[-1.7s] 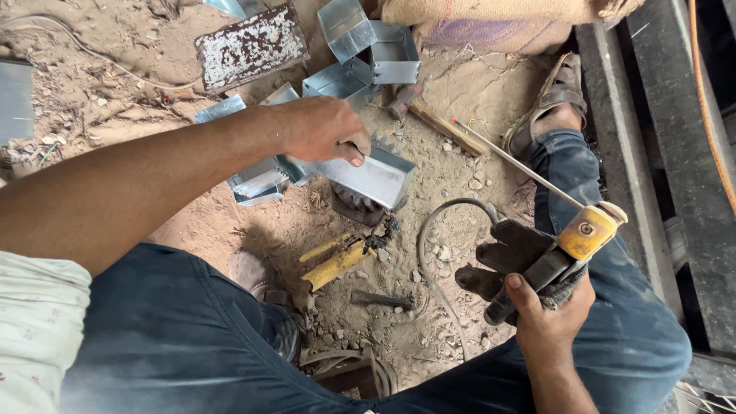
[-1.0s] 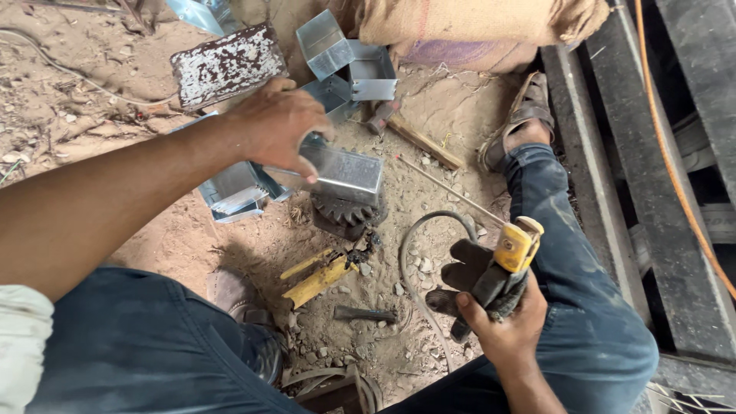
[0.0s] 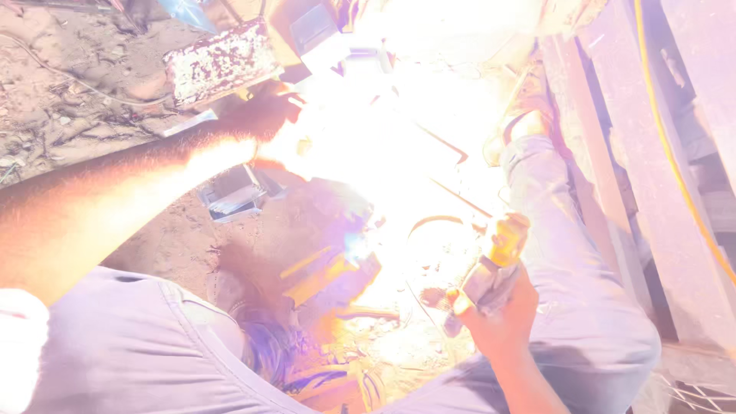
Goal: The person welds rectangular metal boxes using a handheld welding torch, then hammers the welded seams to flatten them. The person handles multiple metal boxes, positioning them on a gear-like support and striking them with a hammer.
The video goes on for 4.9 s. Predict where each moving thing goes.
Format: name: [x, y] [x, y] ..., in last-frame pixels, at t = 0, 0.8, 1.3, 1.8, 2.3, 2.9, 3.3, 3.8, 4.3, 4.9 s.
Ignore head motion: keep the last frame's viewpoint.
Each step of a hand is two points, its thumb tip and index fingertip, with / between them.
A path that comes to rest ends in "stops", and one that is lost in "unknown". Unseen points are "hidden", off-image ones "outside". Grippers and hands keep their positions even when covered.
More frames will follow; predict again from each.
yellow welding electrode holder with glove padding: [495, 262] [489, 259] [516, 260] [489, 258] [494, 262] [494, 266] [489, 264] [493, 267] [488, 268] [502, 272]
right hand: [453, 289]/[489, 250] [451, 288]/[477, 255] [471, 280]/[495, 241] [448, 286]/[476, 252] [455, 285]/[485, 268] [455, 294]/[473, 251] [453, 295]/[478, 269] [453, 297]/[481, 259] [450, 300]/[476, 271] [463, 304]/[480, 256]

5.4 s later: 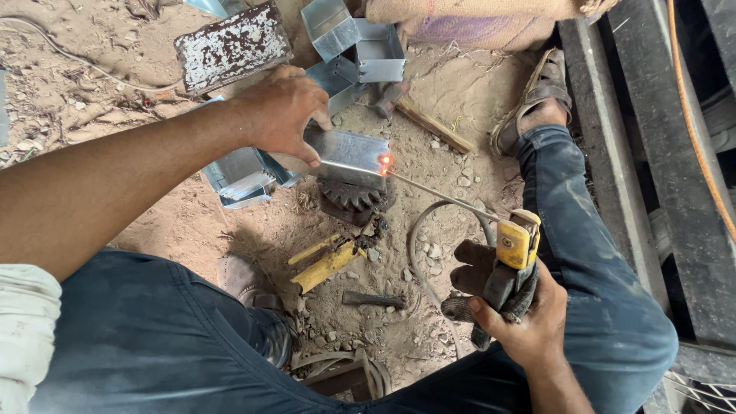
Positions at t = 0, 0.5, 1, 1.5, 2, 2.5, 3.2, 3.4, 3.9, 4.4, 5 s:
rectangular metal box: [343, 156] [342, 158] [343, 159] [346, 160] [346, 157] [346, 159] [341, 172] [349, 149] [337, 164] [344, 135] [345, 150]
yellow welding electrode holder with glove padding: [509, 267] [509, 268] [536, 266] [522, 267] [505, 270] [538, 271] [533, 257] [535, 257] [529, 258] [528, 257] [506, 261]
left hand: [312, 171]/[319, 133] [316, 164]/[322, 133] [311, 170]/[322, 131] [314, 172]/[325, 133] [315, 170]/[326, 136] [314, 176]/[325, 135] [320, 175]/[325, 156] [330, 178]/[328, 166] [342, 140]/[346, 116] [321, 97]/[307, 106] [324, 167]/[339, 124]
right hand: [474, 300]/[492, 255] [473, 299]/[491, 258] [491, 291]/[513, 253] [482, 294]/[499, 248] [471, 304]/[495, 273] [488, 294]/[518, 256] [487, 279]/[514, 247] [490, 279]/[513, 248] [486, 279]/[509, 247] [485, 279]/[509, 248] [468, 288]/[491, 251]

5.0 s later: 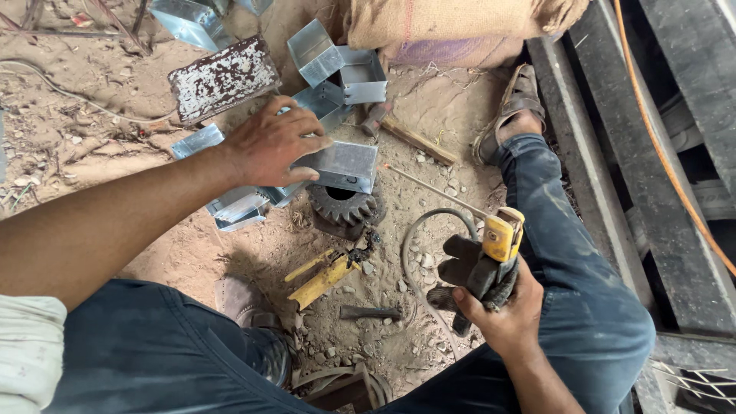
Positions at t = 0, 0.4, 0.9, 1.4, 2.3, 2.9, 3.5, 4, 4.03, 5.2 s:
yellow welding electrode holder with glove padding: [491, 260] [480, 267] [478, 270] [474, 269] [472, 269] [477, 271] [475, 271] [474, 271] [474, 271] [460, 262]
right hand: [457, 289]/[477, 252] [448, 295]/[469, 255] [446, 299]/[466, 260] [442, 299]/[463, 258] [444, 297]/[464, 268] [444, 297]/[463, 258] [443, 296]/[464, 257] [442, 297]/[463, 264] [442, 297]/[464, 264] [435, 292]/[454, 254]

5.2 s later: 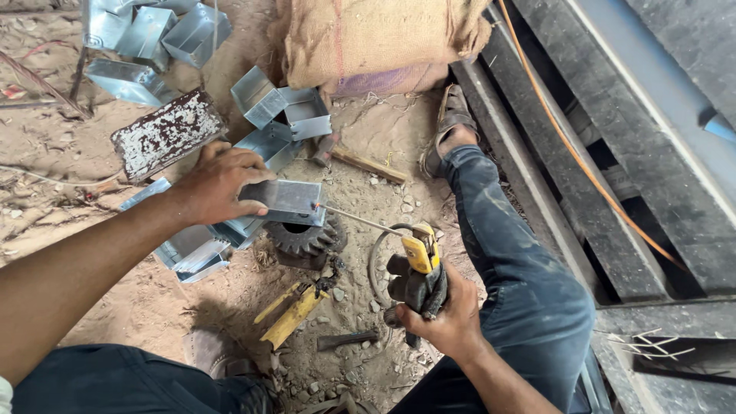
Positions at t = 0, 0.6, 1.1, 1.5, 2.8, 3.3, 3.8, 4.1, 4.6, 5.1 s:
left hand: [262, 215]/[269, 180] [257, 208]/[267, 172] [258, 213]/[266, 178] [259, 214]/[264, 179] [268, 212]/[275, 173] [267, 211]/[273, 173] [266, 211]/[272, 173] [265, 199]/[272, 175] [265, 213]/[273, 176] [265, 214]/[273, 175]
right hand: [400, 307]/[413, 266] [393, 305]/[409, 267] [399, 304]/[412, 260] [397, 302]/[411, 262] [400, 298]/[418, 265] [400, 300]/[416, 262] [402, 302]/[417, 267] [414, 306]/[425, 257] [400, 302]/[415, 267] [396, 301]/[416, 269]

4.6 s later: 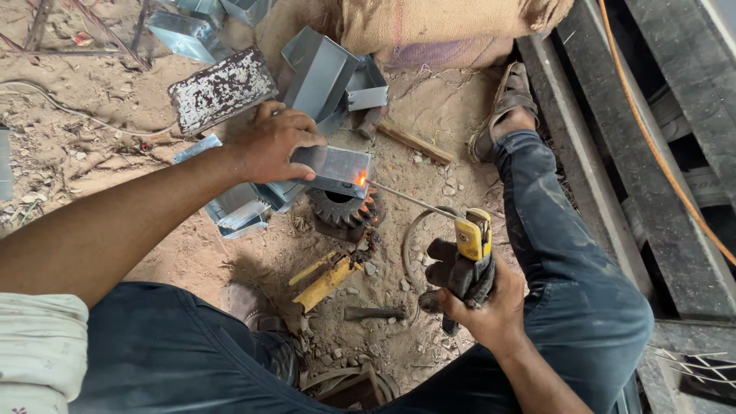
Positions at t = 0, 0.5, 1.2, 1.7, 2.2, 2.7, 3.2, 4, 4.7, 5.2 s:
yellow welding electrode holder with glove padding: [467, 258] [463, 256] [473, 255] [465, 247] [462, 245] [475, 242] [469, 241] [467, 239] [474, 237] [465, 237]
right hand: [440, 291]/[458, 257] [434, 289]/[458, 260] [443, 283]/[468, 250] [435, 276]/[456, 247] [435, 277]/[459, 254] [442, 269]/[459, 228] [436, 273]/[451, 245] [433, 271]/[452, 244] [441, 267]/[453, 232] [433, 271]/[445, 238]

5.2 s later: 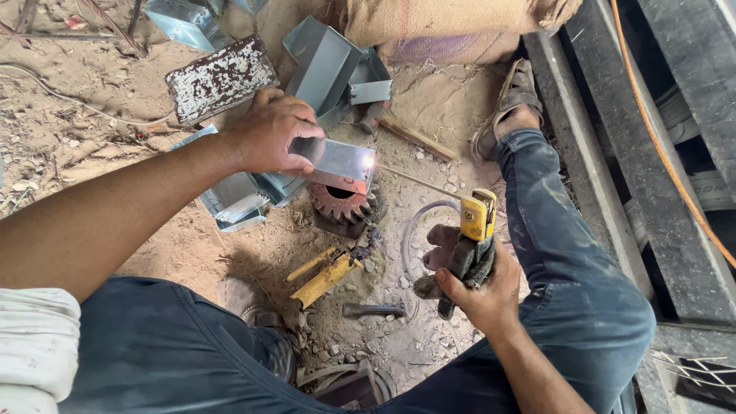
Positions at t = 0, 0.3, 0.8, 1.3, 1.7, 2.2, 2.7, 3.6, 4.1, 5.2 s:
yellow welding electrode holder with glove padding: [470, 239] [477, 241] [479, 241] [470, 242] [491, 238] [472, 230] [470, 231] [473, 229] [469, 228] [503, 234]
left hand: [307, 177]/[318, 139] [309, 174]/[321, 141] [306, 178]/[320, 140] [309, 177]/[320, 140] [307, 177]/[322, 141] [308, 180]/[323, 143] [313, 173]/[317, 143] [306, 181]/[321, 142] [308, 173]/[316, 144] [308, 173]/[304, 153]
right hand: [438, 272]/[450, 239] [447, 271]/[471, 232] [445, 269]/[457, 236] [440, 273]/[454, 240] [456, 264]/[470, 229] [441, 258]/[462, 241] [441, 262]/[457, 235] [441, 260]/[457, 236] [442, 259]/[457, 229] [467, 261]/[478, 238]

